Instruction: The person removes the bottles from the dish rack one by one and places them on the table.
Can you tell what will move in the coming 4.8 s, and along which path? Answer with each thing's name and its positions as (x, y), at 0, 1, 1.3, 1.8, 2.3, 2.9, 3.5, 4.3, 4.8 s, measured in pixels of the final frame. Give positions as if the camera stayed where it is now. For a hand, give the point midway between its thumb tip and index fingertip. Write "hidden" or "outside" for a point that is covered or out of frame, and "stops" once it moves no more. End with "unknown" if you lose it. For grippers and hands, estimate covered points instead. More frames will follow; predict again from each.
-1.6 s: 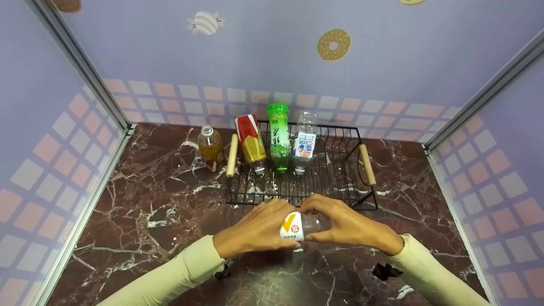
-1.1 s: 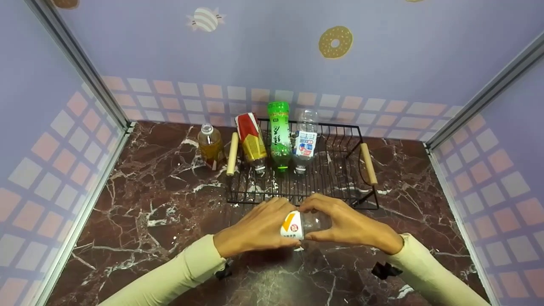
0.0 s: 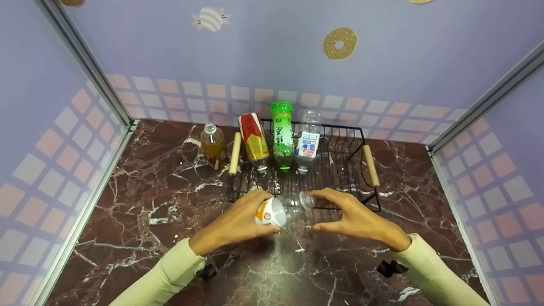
clear bottle with white and orange label: (272, 212) (239, 194) (231, 189) (208, 181) (198, 175) (191, 165) (190, 162) stops
left hand: (274, 212) (242, 192) (232, 187) (208, 179) (198, 173) (190, 161) (189, 158) stops
right hand: (308, 207) (312, 202) (315, 202) (314, 202) (312, 202) (312, 201) (312, 201) stops

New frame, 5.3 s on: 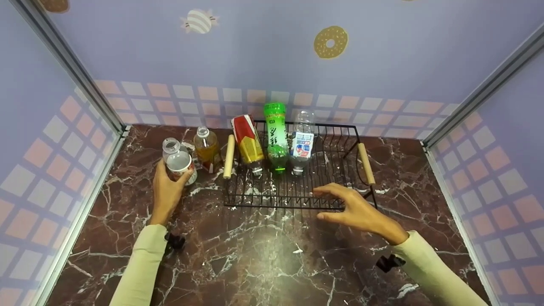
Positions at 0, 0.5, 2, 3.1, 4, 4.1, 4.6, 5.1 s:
left hand: (177, 160) (166, 165) (226, 177) (233, 180) stops
right hand: (313, 201) (317, 198) (319, 192) (320, 174) (316, 153) (315, 150) (310, 142) (307, 140)

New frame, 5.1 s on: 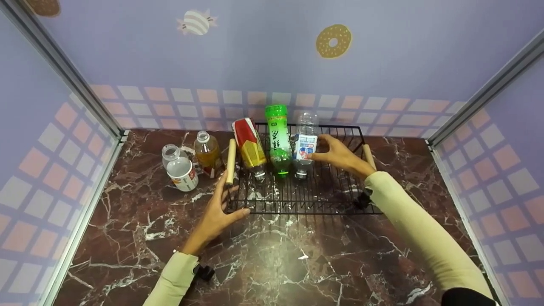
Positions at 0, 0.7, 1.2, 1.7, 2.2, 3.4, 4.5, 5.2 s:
clear water bottle with blue and white label: (306, 145) (306, 145) (308, 144) (316, 145) (327, 151) (327, 164) (315, 176) (312, 186)
right hand: (310, 142) (308, 143) (309, 143) (316, 144) (325, 153) (330, 164) (326, 173) (324, 180)

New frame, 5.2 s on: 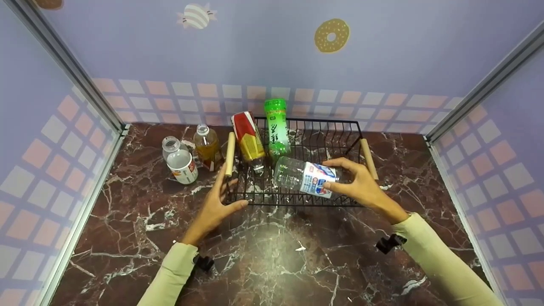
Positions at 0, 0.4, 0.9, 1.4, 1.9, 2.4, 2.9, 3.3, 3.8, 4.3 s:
clear water bottle with blue and white label: (309, 178) (308, 181) (308, 186) (305, 192) (303, 197) (300, 203) (296, 211) (296, 216) stops
left hand: (233, 179) (233, 178) (233, 179) (237, 182) (250, 190) (267, 198) (277, 203) (283, 210) (287, 213) (291, 218)
right hand: (321, 172) (320, 174) (319, 178) (316, 184) (313, 190) (311, 195) (307, 202) (306, 208) (304, 211) (302, 216)

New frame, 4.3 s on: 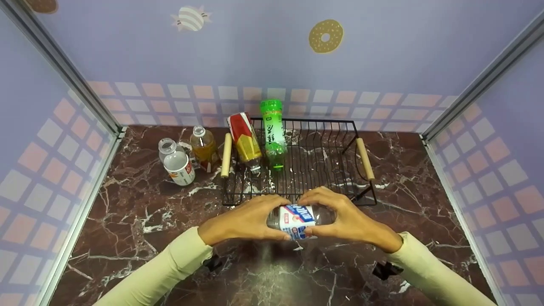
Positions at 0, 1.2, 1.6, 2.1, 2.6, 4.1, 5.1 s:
clear water bottle with blue and white label: (293, 219) (290, 217) (283, 216) (272, 213) (254, 207) (198, 191) (176, 192)
left hand: (287, 218) (284, 217) (276, 217) (266, 212) (251, 207) (196, 192) (175, 193)
right hand: (298, 216) (296, 214) (299, 208) (302, 206) (304, 204) (305, 203) (309, 200)

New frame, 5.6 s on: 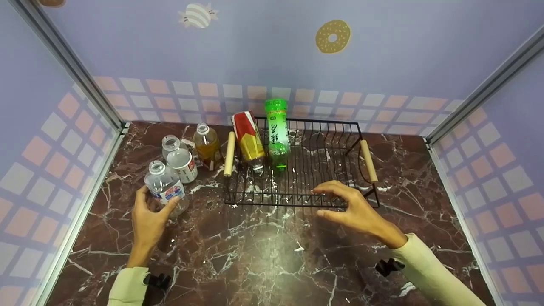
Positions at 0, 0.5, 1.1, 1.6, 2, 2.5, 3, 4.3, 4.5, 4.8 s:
left hand: (164, 187) (165, 183) (161, 185) (157, 178) (154, 165) (196, 166) (231, 182) (235, 180) stops
right hand: (313, 199) (314, 198) (316, 197) (315, 196) (316, 196) (318, 191) (319, 178) (306, 153) (303, 152) (299, 149)

